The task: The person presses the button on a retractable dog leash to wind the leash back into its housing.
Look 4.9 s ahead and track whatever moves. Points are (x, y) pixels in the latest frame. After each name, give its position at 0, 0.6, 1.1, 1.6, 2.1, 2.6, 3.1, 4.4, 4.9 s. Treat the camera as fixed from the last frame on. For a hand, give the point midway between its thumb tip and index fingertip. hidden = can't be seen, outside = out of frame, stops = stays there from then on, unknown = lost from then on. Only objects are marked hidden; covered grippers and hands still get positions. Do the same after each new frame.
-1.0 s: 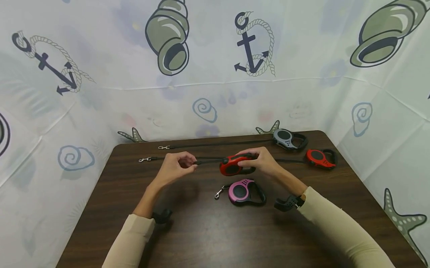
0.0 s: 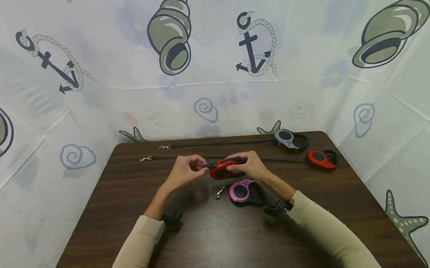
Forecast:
red retractable dog leash: (226, 170) (224, 170) (218, 174) (202, 181) (193, 187) (195, 191) (198, 195) stops
left hand: (201, 168) (202, 168) (197, 172) (184, 178) (175, 184) (176, 186) (179, 188) (171, 176) (159, 167)
right hand: (221, 164) (220, 164) (213, 166) (198, 172) (191, 179) (192, 182) (196, 185) (210, 174) (232, 168)

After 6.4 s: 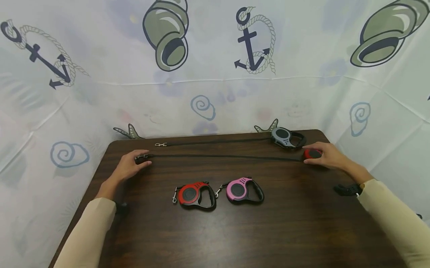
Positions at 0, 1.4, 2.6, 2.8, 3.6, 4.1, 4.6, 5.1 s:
red retractable dog leash: (316, 155) (318, 158) (319, 158) (319, 158) (321, 156) (322, 154) (323, 159) (323, 160)
left hand: (144, 157) (143, 158) (141, 164) (140, 166) (134, 165) (128, 165) (123, 167) (118, 167)
right hand: (298, 155) (312, 162) (314, 161) (315, 161) (314, 156) (314, 153) (317, 152) (321, 148)

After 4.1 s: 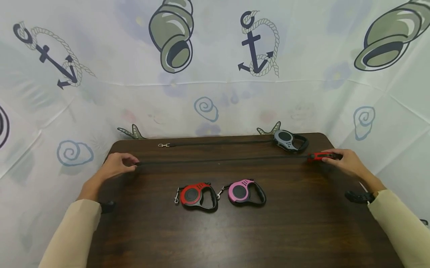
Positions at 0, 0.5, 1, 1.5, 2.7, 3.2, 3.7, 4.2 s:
red retractable dog leash: (325, 157) (326, 161) (326, 162) (325, 160) (320, 160) (316, 159) (311, 160) (308, 160)
left hand: (132, 165) (127, 166) (122, 167) (118, 168) (117, 166) (121, 166) (123, 165) (129, 164)
right hand: (316, 156) (320, 154) (324, 151) (323, 150) (315, 153) (311, 152) (306, 152) (303, 152)

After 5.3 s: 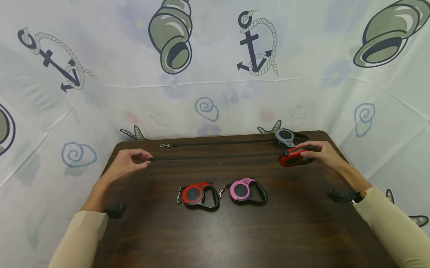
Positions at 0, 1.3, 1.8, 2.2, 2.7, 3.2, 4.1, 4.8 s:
red retractable dog leash: (296, 157) (281, 159) (274, 158) (267, 158) (260, 157) (255, 158) (244, 159) (237, 161)
left hand: (145, 161) (159, 160) (169, 159) (175, 159) (182, 159) (189, 159) (200, 159) (206, 159)
right hand: (292, 150) (278, 151) (272, 151) (264, 151) (258, 151) (253, 151) (242, 151) (233, 153)

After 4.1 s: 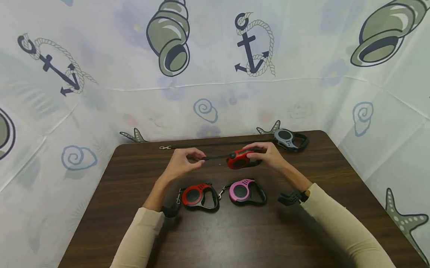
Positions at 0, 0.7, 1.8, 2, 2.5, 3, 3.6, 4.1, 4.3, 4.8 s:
left hand: (199, 160) (205, 160) (216, 163) (217, 165) (218, 165) (218, 166) (215, 167) (206, 164) (198, 161) (181, 155)
right hand: (240, 152) (232, 154) (234, 154) (234, 155) (233, 157) (235, 158) (236, 158) (244, 155) (250, 154) (266, 148)

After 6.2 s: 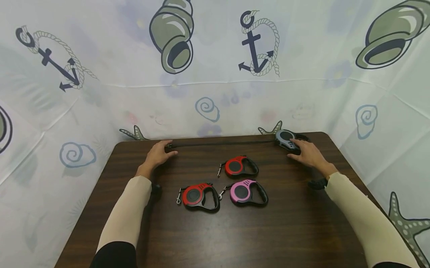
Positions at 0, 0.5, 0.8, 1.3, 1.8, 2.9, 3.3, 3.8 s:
gray retractable dog leash: (292, 141) (291, 141) (292, 141) (293, 143) (294, 145) (297, 143) (298, 148) (301, 154)
left hand: (169, 146) (170, 147) (169, 149) (168, 152) (168, 152) (161, 146) (159, 147) (154, 147)
right hand: (284, 147) (284, 147) (284, 147) (286, 148) (288, 148) (292, 143) (293, 143) (297, 145)

